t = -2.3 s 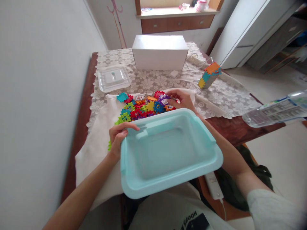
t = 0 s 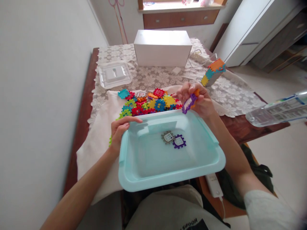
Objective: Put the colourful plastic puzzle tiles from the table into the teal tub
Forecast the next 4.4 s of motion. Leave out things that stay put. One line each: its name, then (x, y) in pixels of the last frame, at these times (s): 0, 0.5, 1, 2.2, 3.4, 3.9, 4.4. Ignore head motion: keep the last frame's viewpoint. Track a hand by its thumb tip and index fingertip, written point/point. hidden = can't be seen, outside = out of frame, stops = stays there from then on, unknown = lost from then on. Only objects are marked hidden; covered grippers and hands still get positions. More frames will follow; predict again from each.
purple and orange window tiles: (190, 102) (171, 136) (169, 138) hidden (160, 141) stops
yellow and green puzzle tiles: (169, 101) (169, 101) (169, 103) (170, 138) (175, 136) stops
yellow and teal puzzle tiles: hidden hidden hidden (168, 104) (170, 102) (173, 100) (168, 101)
right hand: (199, 99)/(186, 96) (166, 110)/(162, 99) (169, 101)/(167, 94) (178, 92)/(171, 98) (170, 101)/(170, 97) (170, 98)/(171, 92) (168, 104)/(166, 99)

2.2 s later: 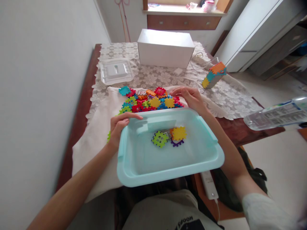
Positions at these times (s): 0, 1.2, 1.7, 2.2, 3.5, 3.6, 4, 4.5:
yellow and teal puzzle tiles: (169, 102) (170, 101) (174, 99) (168, 100) (169, 95) (171, 93) (180, 84) (165, 99)
right hand: (180, 90)/(172, 96) (170, 100)/(171, 96) (171, 97)/(172, 91) (168, 103)/(166, 98) (171, 95)/(174, 91) (173, 93)/(176, 90) (182, 85)/(184, 85) (164, 102)/(170, 97)

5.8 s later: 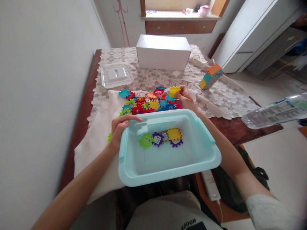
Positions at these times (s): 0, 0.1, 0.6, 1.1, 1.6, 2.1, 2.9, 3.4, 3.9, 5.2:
yellow and teal puzzle tiles: (173, 94) (176, 91) (186, 108) (151, 136) (151, 136) (151, 136) (147, 138) stops
red and yellow puzzle tiles: hidden hidden hidden (171, 102) (172, 100) (175, 93) (160, 130) stops
orange frame and teal tiles: hidden hidden hidden hidden hidden (165, 99) (165, 99) (170, 100) (169, 99) (179, 118)
right hand: (172, 91)/(177, 90) (175, 88)/(180, 88) (188, 102)/(185, 99) (167, 97)/(168, 97) (168, 103)/(167, 98) (173, 93)/(176, 88) (163, 105)/(165, 96) (165, 105)/(166, 99) (166, 103)/(167, 100) (201, 100)/(175, 102)

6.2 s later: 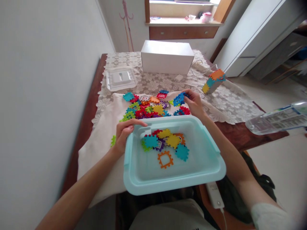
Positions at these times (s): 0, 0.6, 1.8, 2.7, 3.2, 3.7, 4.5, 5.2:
blue and green puzzle tiles: (178, 100) (176, 101) (174, 141) stops
blue and teal puzzle tiles: hidden hidden hidden hidden (169, 111) (169, 111) (173, 111) (178, 105)
right hand: (178, 97)/(179, 96) (178, 97)/(179, 95) (167, 113)/(167, 114) (167, 117)/(166, 113) (167, 112)/(166, 108) (165, 115)/(162, 111) (168, 112)/(167, 111) (175, 103)/(178, 101)

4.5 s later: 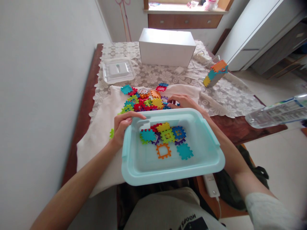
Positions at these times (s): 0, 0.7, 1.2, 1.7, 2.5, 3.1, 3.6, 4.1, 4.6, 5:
blue and teal puzzle tiles: (172, 105) (178, 97) (176, 134) (176, 134) (176, 134) (176, 134) (176, 134) (176, 134) (178, 134) (179, 134)
yellow and grey puzzle tiles: (157, 102) (157, 102) (157, 102) (157, 102) (161, 104) (163, 106) (162, 106) (171, 94) (168, 135) (166, 139)
right hand: (167, 105)/(167, 105) (175, 96)/(177, 94) (184, 93)/(173, 100) (168, 107)/(166, 101) (165, 107)/(164, 102) (163, 107)/(165, 104) (163, 109)/(167, 106) (171, 94)/(173, 89) (179, 89)/(172, 93) (162, 109)/(161, 104)

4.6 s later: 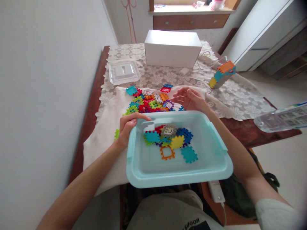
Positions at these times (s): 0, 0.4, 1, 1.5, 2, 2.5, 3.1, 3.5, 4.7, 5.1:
yellow and grey puzzle tiles: (173, 137) (172, 141) (173, 141) (173, 144) (170, 142) stops
purple and orange window tiles: hidden (167, 107) (170, 102) (176, 135) (178, 151) stops
red puzzle tile: hidden (192, 104) hidden hidden (187, 103) (185, 103) (173, 109) (173, 109) (175, 108) (175, 107)
right hand: (185, 91)/(177, 94) (166, 110)/(165, 105) (173, 101)/(176, 96) (186, 101)/(178, 103) (178, 110)/(180, 105) (177, 107)/(175, 106) (175, 104)/(173, 100) (171, 116)/(167, 112) (173, 118)/(167, 114) (172, 115)/(169, 110)

